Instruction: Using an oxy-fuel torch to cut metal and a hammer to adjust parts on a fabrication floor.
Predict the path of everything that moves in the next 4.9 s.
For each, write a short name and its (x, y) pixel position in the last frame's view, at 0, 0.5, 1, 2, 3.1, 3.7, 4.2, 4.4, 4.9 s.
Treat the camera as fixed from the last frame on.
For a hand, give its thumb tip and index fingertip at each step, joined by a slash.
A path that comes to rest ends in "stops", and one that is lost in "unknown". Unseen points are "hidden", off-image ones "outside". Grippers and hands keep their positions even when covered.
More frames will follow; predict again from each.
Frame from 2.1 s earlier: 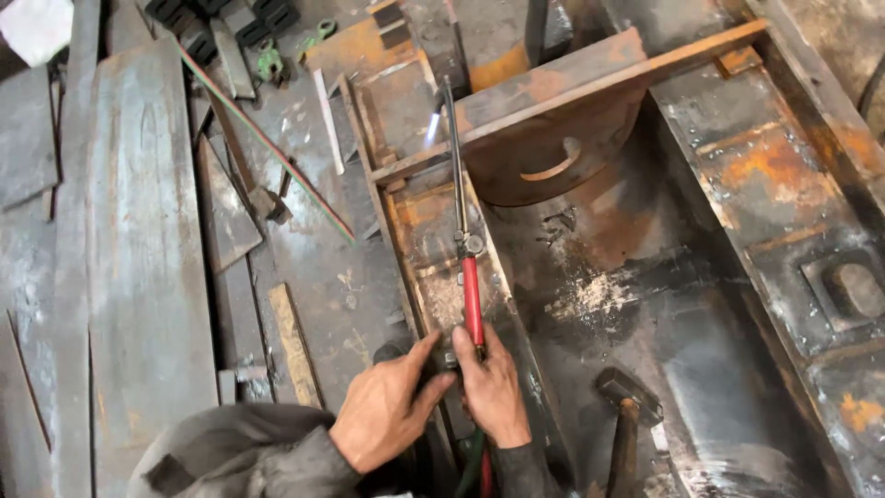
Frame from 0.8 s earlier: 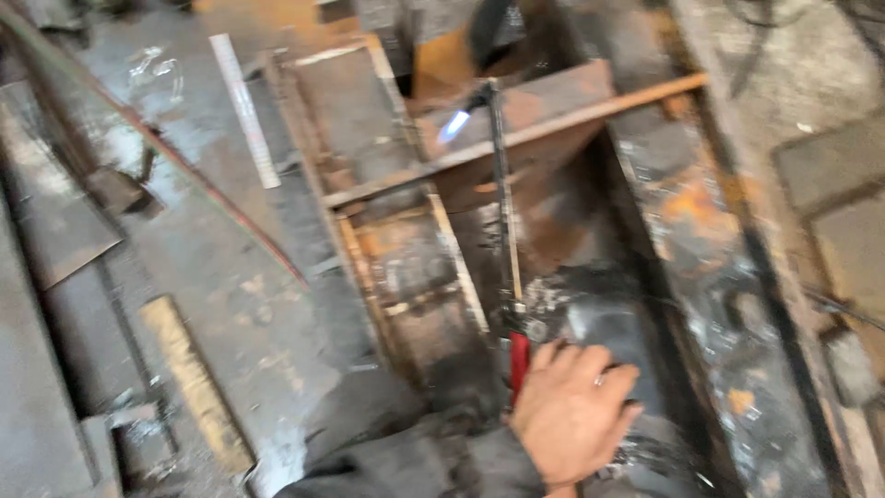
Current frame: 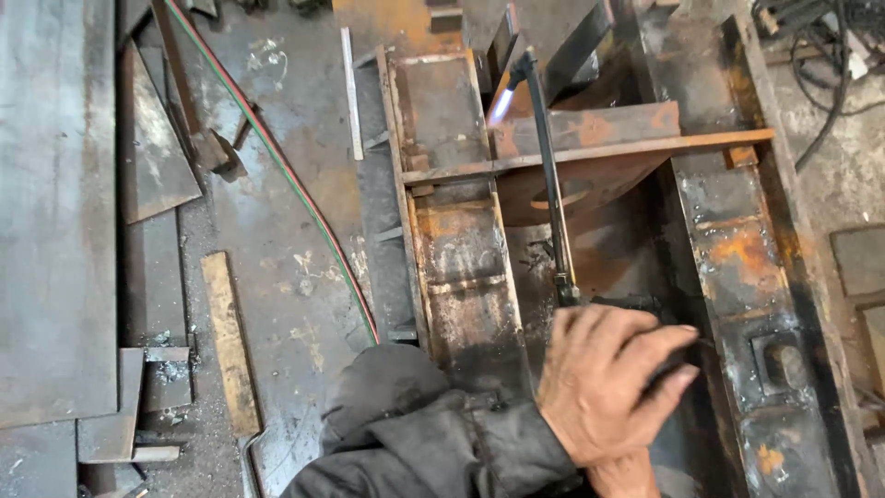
left hand: (688, 380)/(678, 334) (548, 355)/(538, 340) (579, 399)/(573, 384) (564, 392)/(561, 372) (597, 387)/(576, 366) (610, 404)/(591, 373) (612, 409)/(589, 375) (613, 412)/(592, 375) (616, 416)/(593, 377)
right hand: (672, 380)/(646, 341) (577, 385)/(581, 367) (575, 377)/(574, 362) (572, 369)/(573, 354) (582, 382)/(574, 363) (574, 378)/(573, 352) stops

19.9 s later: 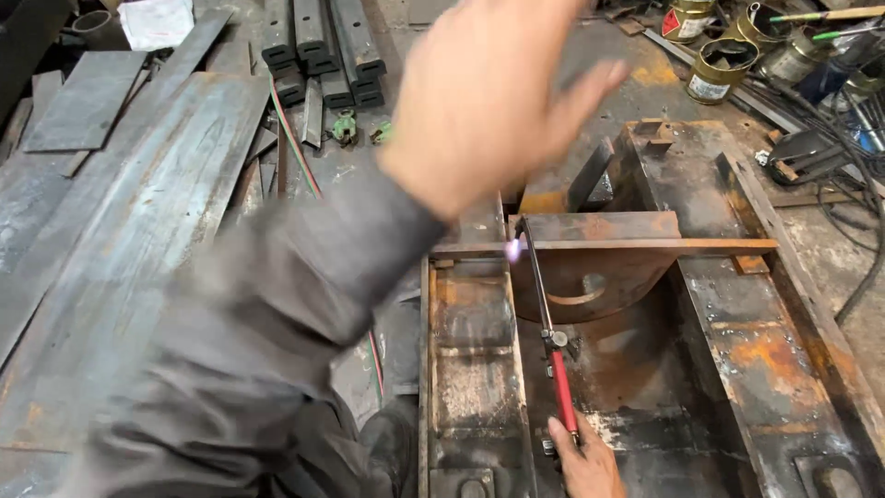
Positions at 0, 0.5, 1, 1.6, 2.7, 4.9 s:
oxy-fuel cutting torch with red handle: (552, 340) (558, 359) (552, 352) (559, 333) (573, 295) (559, 323)
right hand: (555, 423)/(569, 406) (557, 460)/(572, 455) (559, 435)/(565, 417) (560, 430)/(569, 413) (569, 390)/(583, 375) (597, 389)/(607, 360)

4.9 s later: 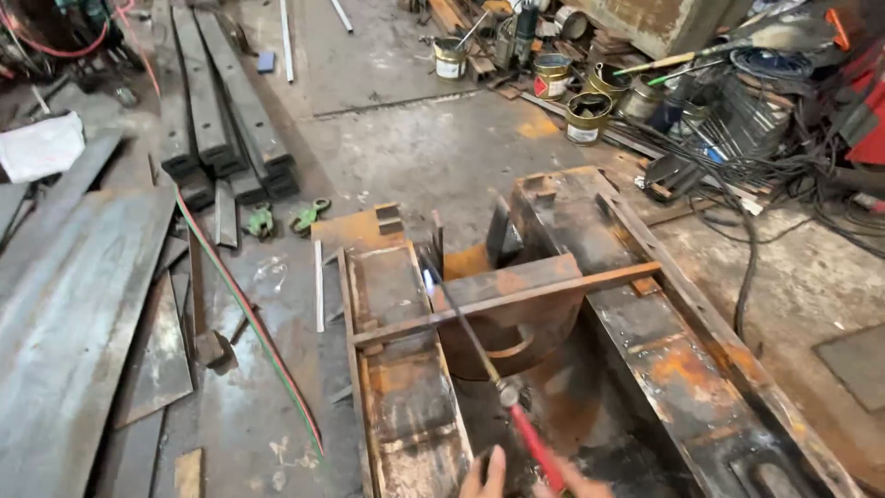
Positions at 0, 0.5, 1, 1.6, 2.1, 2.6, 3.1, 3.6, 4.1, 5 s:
oxy-fuel cutting torch with red handle: (506, 394) (535, 385) (517, 406) (514, 402) (526, 396) (521, 399) (521, 397) (529, 402) (540, 413) (549, 418)
left hand: (500, 451)/(495, 444) (504, 411)/(545, 427) (502, 412)/(533, 415) (514, 413)/(531, 414) (521, 404)/(534, 397) (519, 406)/(530, 403) (519, 406)/(533, 402) (524, 415)/(535, 408) (528, 417)/(538, 410) (540, 431)/(573, 455)
right hand: (553, 458)/(559, 423) outside/(598, 470) outside/(572, 484) (550, 492)/(564, 478) (573, 494)/(586, 487) (562, 487)/(574, 492) (559, 486)/(575, 490) outside outside outside

